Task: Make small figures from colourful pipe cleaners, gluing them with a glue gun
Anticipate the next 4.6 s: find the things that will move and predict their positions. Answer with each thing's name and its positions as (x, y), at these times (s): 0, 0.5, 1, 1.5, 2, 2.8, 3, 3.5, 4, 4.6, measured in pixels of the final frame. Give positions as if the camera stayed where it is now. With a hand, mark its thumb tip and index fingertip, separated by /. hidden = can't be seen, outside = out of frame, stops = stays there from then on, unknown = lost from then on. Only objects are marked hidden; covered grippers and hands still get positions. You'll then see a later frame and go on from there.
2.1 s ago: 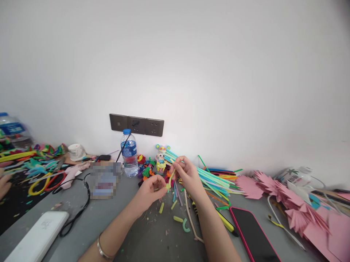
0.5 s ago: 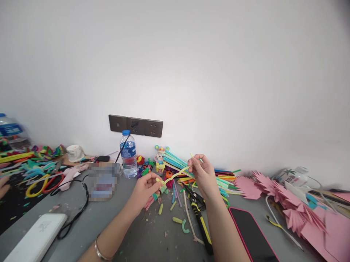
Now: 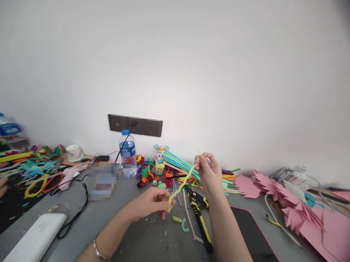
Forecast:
pale yellow pipe cleaner: (183, 183) (189, 176) (191, 177) (194, 185) (179, 175) (169, 193) (164, 201) (156, 202) (158, 196) (155, 205)
left hand: (175, 204)/(172, 208) (168, 185)/(161, 194) (167, 185)/(166, 189) (176, 211)/(173, 217) (153, 169)/(148, 175) (152, 170)/(159, 171) (155, 170)/(156, 181) (152, 171)/(153, 187) (156, 172)/(160, 192) (168, 188)/(159, 201)
right hand: (200, 155)/(203, 158) (214, 155)/(217, 157) (215, 156)/(218, 158) (217, 157)/(216, 156) (206, 162)/(204, 165) (177, 163)/(176, 166) (167, 165)/(168, 170) (154, 169)/(156, 176) (155, 170)/(156, 178) (156, 180)/(156, 179)

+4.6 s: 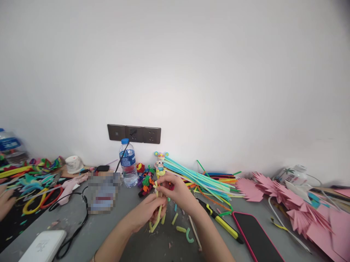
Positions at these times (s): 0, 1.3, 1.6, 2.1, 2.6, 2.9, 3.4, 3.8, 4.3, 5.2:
pale yellow pipe cleaner: (158, 215) (168, 185) (171, 183) (169, 179) (156, 174) (146, 181) (140, 173) (152, 176) (160, 186) (165, 182)
left hand: (170, 196)/(162, 210) (168, 194)/(160, 210) (167, 196)/(160, 209) (162, 190)/(155, 207) (144, 172)/(145, 182) (136, 170)/(136, 178) (145, 173)/(148, 180) (151, 176)/(148, 192) (161, 180)/(157, 200) (162, 186)/(159, 198)
right hand: (157, 188)/(157, 188) (171, 168)/(167, 175) (176, 166)/(172, 173) (179, 166)/(174, 170) (169, 169)/(166, 173) (156, 185)/(159, 191) (146, 189)/(154, 195) (159, 177)/(159, 182) (162, 176)/(165, 181) (167, 175)/(172, 180)

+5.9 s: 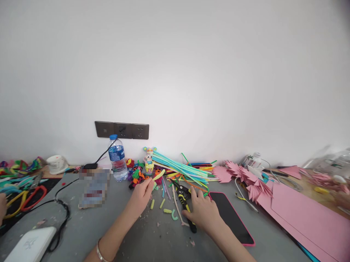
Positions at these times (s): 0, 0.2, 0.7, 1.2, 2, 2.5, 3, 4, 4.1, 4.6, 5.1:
pale yellow pipe cleaner: (158, 176) (158, 176) (154, 174) (159, 179) (164, 181) (159, 177) (161, 179) (163, 181) (163, 183) (170, 180) (169, 180)
pale yellow pipe cleaner piece: hidden hidden hidden hidden hidden (158, 173) (158, 175) (157, 176) (158, 177) (165, 203) (165, 203)
black and yellow pliers: (184, 198) (188, 196) (190, 209) (179, 207) (180, 203) (197, 196) (186, 193) (193, 198) stops
left hand: (155, 181)/(152, 191) (154, 181)/(151, 191) (150, 179)/(150, 188) (155, 182)/(155, 192) (157, 186)/(158, 194) (154, 180)/(154, 189) (159, 183)/(158, 186) (159, 182)/(159, 185) (158, 183)/(158, 180) (163, 190)/(163, 188) (164, 189)/(163, 192)
right hand: (186, 211)/(191, 189) (192, 207)/(195, 191) (195, 222)/(182, 214) (184, 213)/(173, 216) (182, 205)/(178, 214) (188, 195)/(192, 196) (183, 193)/(184, 187) (156, 186)/(156, 191) (161, 180)/(161, 187) (169, 172)/(169, 179) (167, 179)/(167, 183)

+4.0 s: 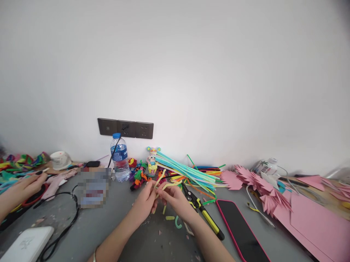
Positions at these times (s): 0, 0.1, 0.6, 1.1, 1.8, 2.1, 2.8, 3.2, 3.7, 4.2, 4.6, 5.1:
pale yellow pipe cleaner: (167, 185) (166, 186) (174, 183) (174, 184) (173, 186) (171, 183) (170, 182) (172, 183) (171, 184) (166, 190) (169, 188) (171, 190)
pale yellow pipe cleaner piece: (160, 178) (161, 179) (168, 209) stops
left hand: (162, 186)/(162, 188) (161, 186)/(161, 182) (166, 194)/(166, 192) (168, 194)/(166, 197) (160, 182)/(157, 183) (158, 182)/(154, 184) (159, 187)/(156, 181) (158, 186)/(158, 188) (157, 185)/(156, 189) (157, 181)/(157, 184) (158, 181)/(156, 189) (170, 202)/(170, 209)
right hand: (159, 190)/(158, 195) (164, 183)/(164, 191) (174, 175)/(173, 182) (171, 183)/(171, 187) (165, 185)/(164, 186) (168, 183)/(167, 183) (168, 181)/(169, 185) (168, 181)/(169, 185) (166, 183)/(166, 187) (160, 190)/(162, 193) (161, 188)/(162, 192) (166, 196)/(167, 199)

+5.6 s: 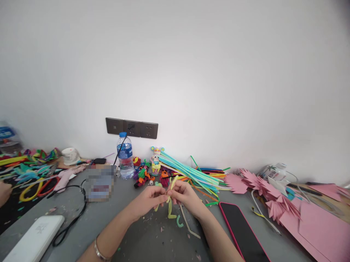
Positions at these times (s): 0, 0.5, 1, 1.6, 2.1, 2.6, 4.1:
pale yellow pipe cleaner: (172, 186) (172, 185) (170, 188) (163, 186) (161, 183) (163, 184) (170, 192)
left hand: (170, 195)/(170, 203) (163, 191)/(162, 196) (166, 185)/(163, 189) (161, 181)/(162, 182) (159, 179)/(159, 181) (161, 180)/(156, 178) (168, 195)/(168, 203)
right hand: (167, 191)/(168, 195) (165, 187)/(166, 191) (166, 187)/(169, 192) (166, 190)/(164, 193) (166, 188)/(165, 188) (170, 183)/(170, 184) (170, 188)/(176, 188)

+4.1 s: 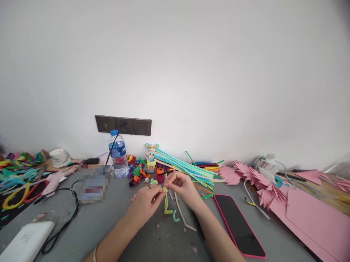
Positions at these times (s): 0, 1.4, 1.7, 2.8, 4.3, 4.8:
pale yellow pipe cleaner: (165, 189) (165, 188) (164, 187) (162, 185) (158, 185) (156, 182)
left hand: (163, 192)/(163, 200) (166, 190)/(164, 198) (164, 185)/(161, 194) (162, 185)/(162, 193) (160, 185)/(157, 189) (157, 182)/(154, 183)
right hand: (164, 186)/(170, 185) (166, 184)/(169, 184) (167, 185)/(169, 183) (164, 180)/(167, 184) (159, 184)/(160, 186) (158, 185)/(157, 186)

